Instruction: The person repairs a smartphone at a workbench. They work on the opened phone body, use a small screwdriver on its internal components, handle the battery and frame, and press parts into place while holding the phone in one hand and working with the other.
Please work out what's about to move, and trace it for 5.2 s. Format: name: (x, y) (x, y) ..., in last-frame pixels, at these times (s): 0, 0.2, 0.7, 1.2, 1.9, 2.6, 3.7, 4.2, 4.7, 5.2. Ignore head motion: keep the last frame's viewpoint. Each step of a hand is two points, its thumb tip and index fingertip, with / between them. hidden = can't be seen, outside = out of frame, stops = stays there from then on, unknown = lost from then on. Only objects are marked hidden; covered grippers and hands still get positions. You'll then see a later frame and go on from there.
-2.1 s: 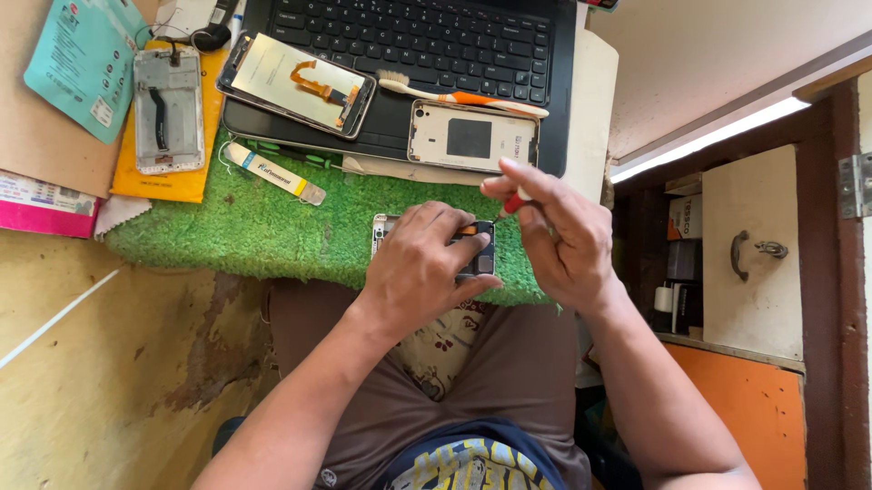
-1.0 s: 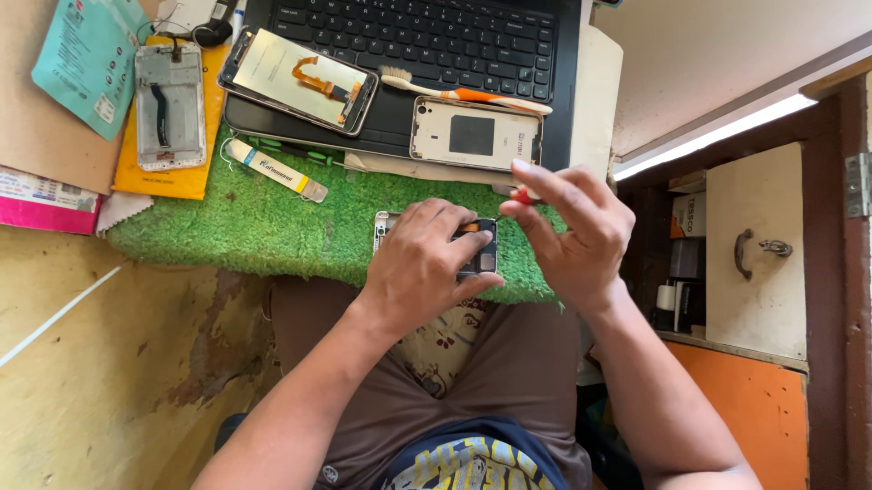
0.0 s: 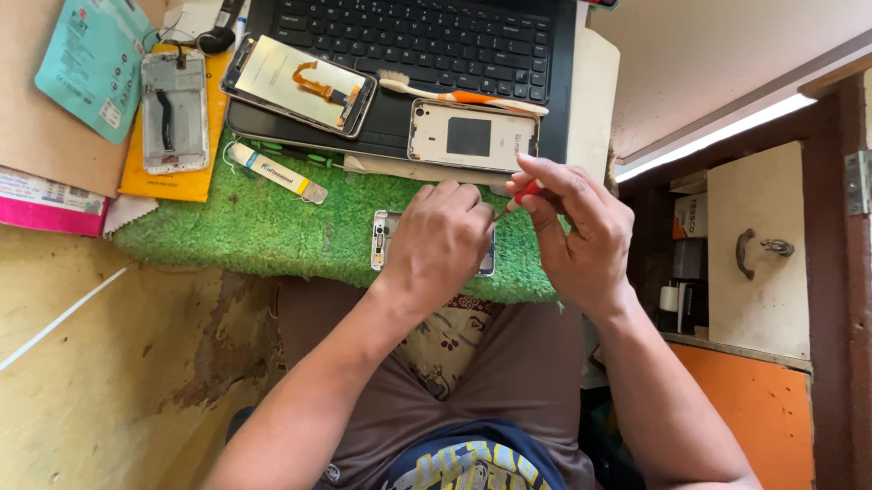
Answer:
small red screwdriver: (523, 195) (528, 199) (565, 204) (580, 203) (586, 206) (580, 208) (529, 186) (517, 192) (507, 198) (510, 194)
left hand: (487, 223)/(484, 221) (488, 219)/(483, 219) (484, 221)/(483, 224) (475, 222)/(478, 222) (466, 214)/(470, 214) (434, 145)/(432, 140) (474, 282)/(453, 210) (478, 282)/(455, 209) (482, 283)/(457, 212) (486, 283)/(466, 215)
right hand: (527, 192)/(524, 155) (530, 197)/(527, 164) (569, 202)/(577, 177) (584, 199)/(592, 174) (589, 204)/(596, 178) (581, 205)/(588, 183) (526, 188)/(546, 151) (511, 190)/(523, 159) (494, 200)/(506, 168) (501, 192)/(498, 163)

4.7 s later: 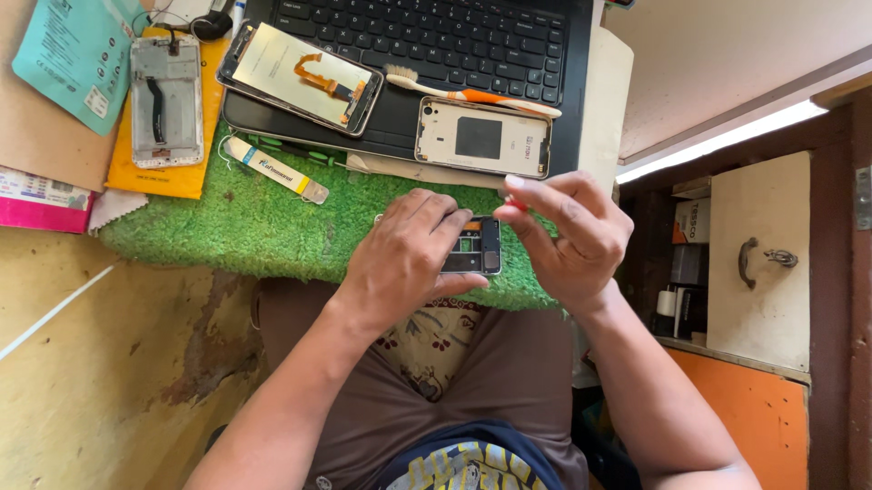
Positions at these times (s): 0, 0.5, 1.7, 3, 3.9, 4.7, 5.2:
small red screwdriver: (514, 201) (517, 197) (521, 200) (524, 213) (541, 206) (578, 206) (571, 211)
left hand: (483, 286)/(459, 212) (487, 286)/(468, 216) (490, 288)/(483, 230) (482, 235)/(478, 216) (475, 217)/(474, 211) (447, 134)/(439, 132) (430, 149)/(421, 151)
right hand: (499, 203)/(514, 171) (507, 195)/(506, 166) (503, 205)/(515, 161) (503, 215)/(518, 179) (551, 208)/(559, 191) (592, 206)/(599, 191) (572, 212)/(597, 176)

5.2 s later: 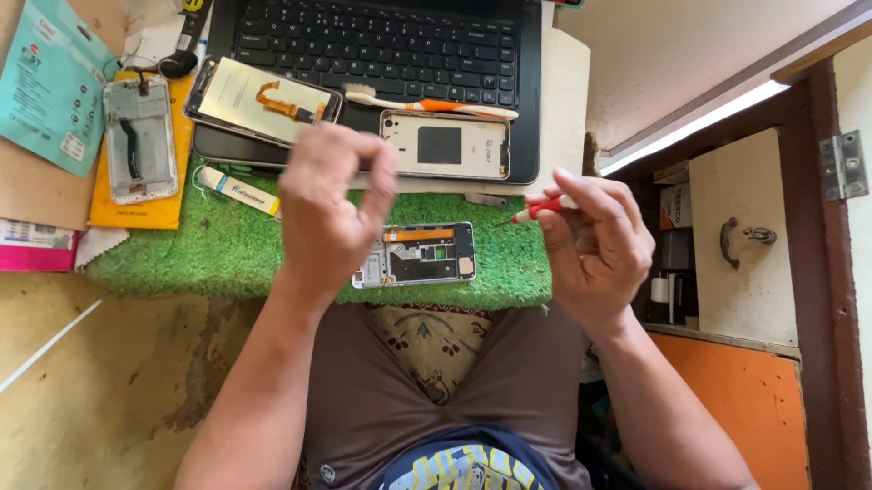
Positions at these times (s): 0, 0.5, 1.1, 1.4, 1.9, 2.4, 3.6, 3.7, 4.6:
small red screwdriver: (541, 208) (514, 213) (510, 219) (492, 225) (497, 219) (491, 226) stops
left hand: (398, 161)/(390, 164) (464, 288)/(451, 218) (466, 288)/(452, 221) (465, 287)/(452, 222) (468, 289)/(461, 241) (469, 291)/(463, 239) (450, 297)/(447, 191) (442, 300)/(446, 197) (414, 302)/(420, 215)
right hand: (542, 209)/(560, 172) (511, 213)/(523, 171) (497, 219)/(514, 182) (489, 223)/(483, 193) (494, 217)/(486, 186) (482, 225)/(484, 198) (504, 231)/(489, 200) (490, 230)/(483, 197) (484, 234)/(479, 196)

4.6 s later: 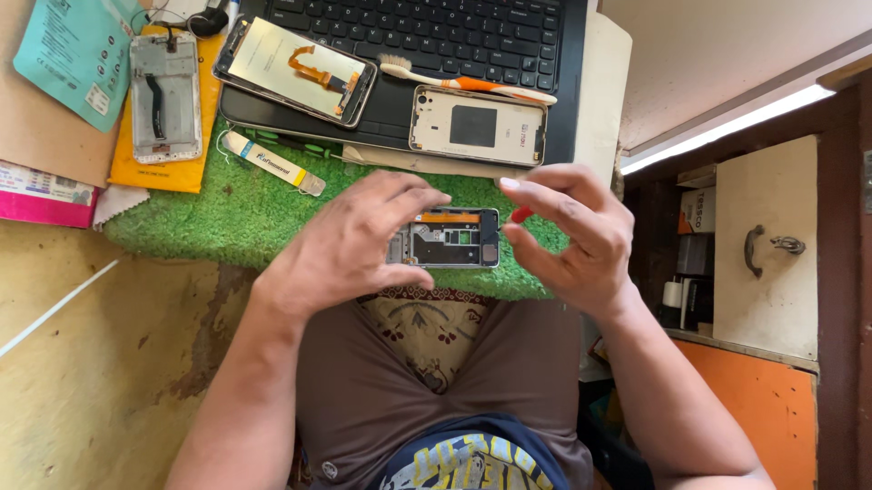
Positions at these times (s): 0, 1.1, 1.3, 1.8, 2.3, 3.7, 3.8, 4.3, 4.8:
small red screwdriver: (519, 215) (527, 207) (525, 211) (532, 207) (538, 204) (538, 209) (540, 211) (519, 236) (514, 230)
left hand: (429, 286)/(442, 198) (478, 276)/(473, 224) (482, 270)/(478, 225) (482, 252)/(478, 222) (485, 246)/(482, 223) (483, 279)/(489, 225) stops
right hand: (508, 221)/(508, 182) (519, 207)/(521, 167) (510, 218)/(518, 175) (518, 207)/(529, 169) (533, 206)/(543, 166) (518, 210)/(545, 171) (515, 213)/(548, 173) (505, 245)/(516, 207) (506, 237)/(512, 203)

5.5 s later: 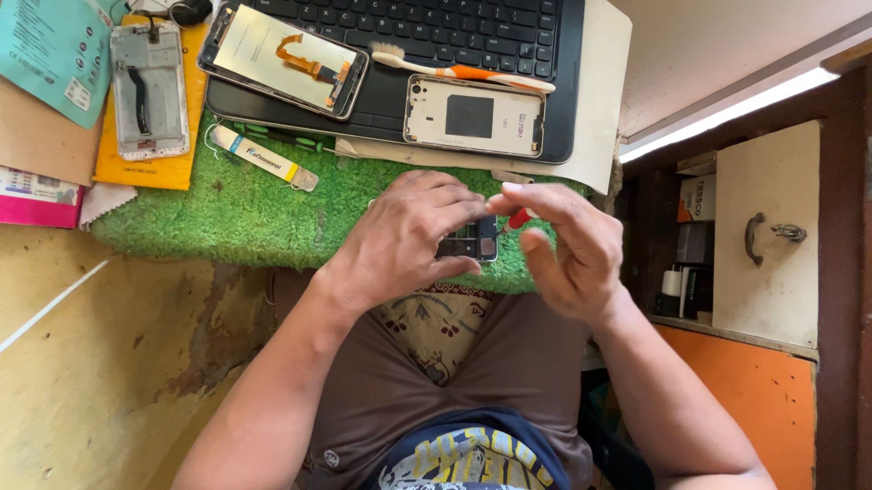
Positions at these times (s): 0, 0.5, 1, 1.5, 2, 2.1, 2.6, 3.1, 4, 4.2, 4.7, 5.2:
small red screwdriver: (518, 219) (522, 218) (529, 217) (528, 213) (528, 209) (528, 207) (529, 204) (531, 215) (511, 254) (518, 242) (519, 242) (515, 248)
left hand: (474, 276)/(491, 206) (475, 275)/(487, 229) (478, 272)/(485, 243) (476, 273)/(479, 230) (474, 273)/(480, 213) stops
right hand: (522, 231)/(516, 195) (512, 230)/(517, 180) (506, 215)/(519, 173) (520, 213)/(523, 171) (524, 210)/(528, 175) (524, 210)/(529, 171) (522, 207)/(531, 168) (517, 216)/(528, 173) (521, 262)/(495, 237) (501, 249)/(507, 209) (515, 242)/(512, 219) (529, 253)/(514, 234)

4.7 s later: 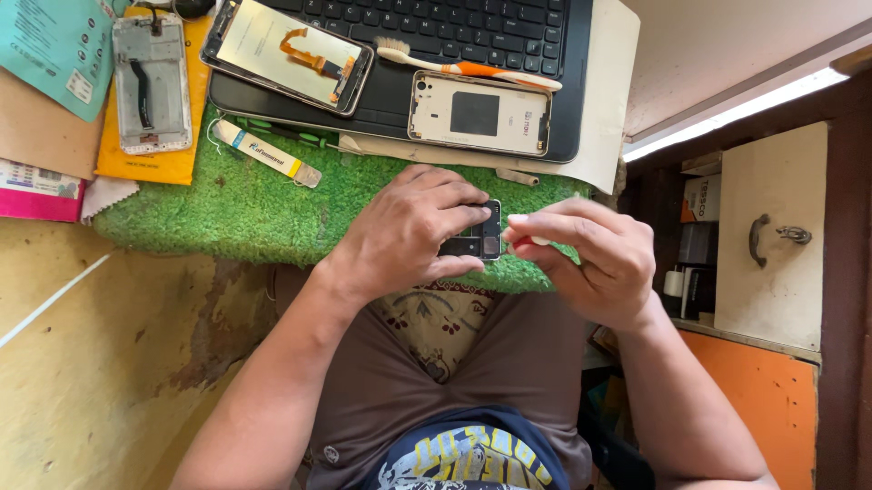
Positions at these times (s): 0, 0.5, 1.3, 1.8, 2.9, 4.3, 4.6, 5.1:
small red screwdriver: (522, 241) (517, 247) (526, 238) (516, 247) (519, 250) (598, 224) (604, 235) (610, 222)
left hand: (477, 271)/(485, 212) (477, 271)/(485, 212) (483, 266)/(486, 233) (489, 260)/(490, 244) (492, 251)/(492, 245) (440, 184)/(426, 174) (430, 138)/(419, 128) (391, 98)/(382, 93)
right hand: (518, 240)/(516, 218) (532, 252)/(517, 233) (520, 245)/(520, 212) (517, 251)/(515, 226) (528, 256)/(515, 233) (563, 228)/(588, 195) (571, 239)/(595, 208) (578, 224)/(608, 171)

